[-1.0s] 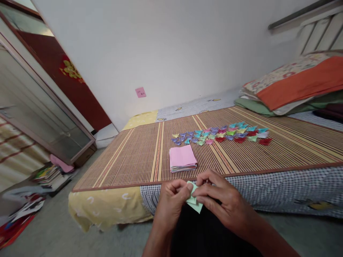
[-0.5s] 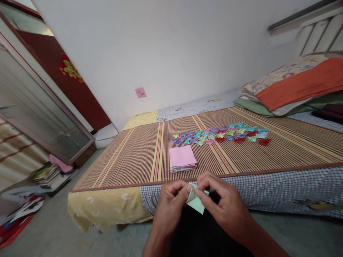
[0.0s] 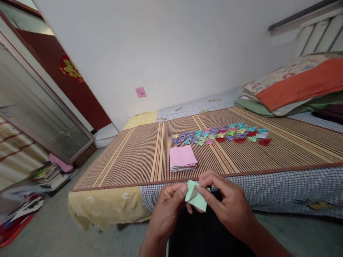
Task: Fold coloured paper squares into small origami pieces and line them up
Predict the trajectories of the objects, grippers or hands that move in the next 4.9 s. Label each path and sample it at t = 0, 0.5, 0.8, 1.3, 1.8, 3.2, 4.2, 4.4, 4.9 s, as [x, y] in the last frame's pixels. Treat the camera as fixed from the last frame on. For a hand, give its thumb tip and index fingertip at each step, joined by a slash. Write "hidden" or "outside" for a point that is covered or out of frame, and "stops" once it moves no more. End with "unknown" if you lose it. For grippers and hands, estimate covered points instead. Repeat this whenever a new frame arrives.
light green folded paper: [196, 196] [197, 198] [197, 200] [198, 200] [197, 201] [199, 198] [196, 196] [199, 197] [197, 177]
left hand: [188, 183]/[195, 208] [195, 190]/[197, 198] [196, 191]/[200, 199] [192, 189]/[196, 204] [195, 191]/[194, 204] [202, 194]/[199, 200] [197, 189]/[194, 200] [195, 188]/[196, 199] [194, 186]/[192, 179]
right hand: [200, 186]/[204, 196] [197, 189]/[201, 197] [197, 188]/[203, 198] [198, 187]/[204, 198] [196, 188]/[201, 196] [195, 180]/[199, 189] [192, 184]/[195, 190] [194, 181]/[199, 189] [203, 173]/[205, 178]

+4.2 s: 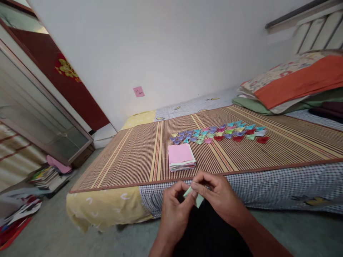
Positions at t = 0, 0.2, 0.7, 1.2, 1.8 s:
light green folded paper: [195, 196] [198, 196] [195, 177] [196, 185] [191, 185]
left hand: [196, 188]/[193, 199] [194, 187]/[195, 198] [193, 185]/[191, 179] [197, 187]/[198, 181] [197, 190]/[199, 186]
right hand: [191, 183]/[194, 190] [193, 180]/[198, 189] [201, 172]/[204, 177] [199, 181]/[198, 178] [198, 186]/[200, 193]

